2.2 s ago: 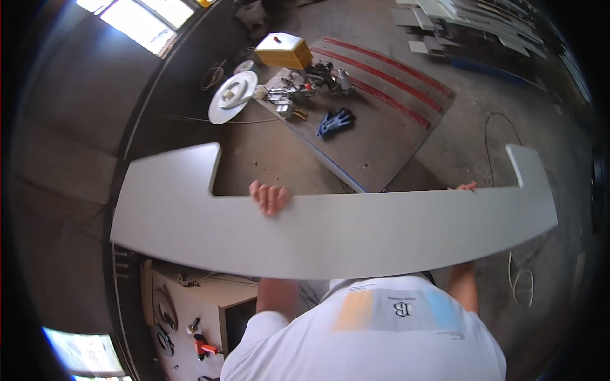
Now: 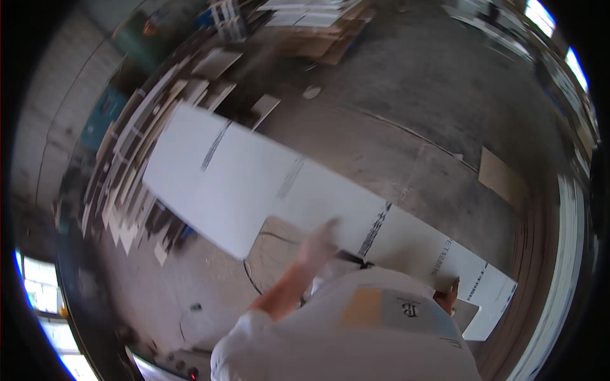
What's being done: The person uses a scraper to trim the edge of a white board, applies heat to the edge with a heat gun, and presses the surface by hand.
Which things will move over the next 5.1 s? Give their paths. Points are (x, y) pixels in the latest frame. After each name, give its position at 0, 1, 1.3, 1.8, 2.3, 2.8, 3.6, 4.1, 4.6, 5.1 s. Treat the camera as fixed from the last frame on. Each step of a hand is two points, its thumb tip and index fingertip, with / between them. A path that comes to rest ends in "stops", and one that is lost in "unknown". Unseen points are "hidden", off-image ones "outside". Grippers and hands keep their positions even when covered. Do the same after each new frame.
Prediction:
white U-shaped board: (348, 217) (421, 72) (405, 18) outside outside (402, 0) outside outside outside outside
left hand: (337, 242)/(335, 223) (376, 57)/(384, 61) (367, 18)/(369, 22) outside (381, 10)/(387, 23) (367, 14)/(368, 17) outside outside outside/(312, 0) outside
right hand: (458, 279)/(449, 274) (490, 103)/(481, 108) (441, 19)/(447, 18) outside/(419, 1) outside outside outside outside outside outside

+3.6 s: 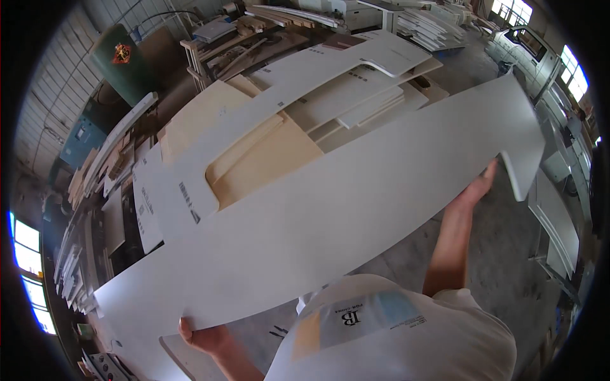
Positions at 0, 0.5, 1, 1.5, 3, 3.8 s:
white U-shaped board: (319, 224) (307, 125) (290, 107) (276, 114) (289, 103) (354, 136)
left hand: (183, 321)/(181, 300) (177, 215)/(180, 208) (193, 197)/(196, 197) (221, 178)/(231, 182) (221, 169)/(228, 172) (226, 179)/(232, 182)
right hand: (491, 158)/(478, 137) (381, 88)/(377, 92) (338, 76)/(338, 85) (349, 82)/(352, 93) (357, 70)/(352, 76) (424, 114)/(414, 112)

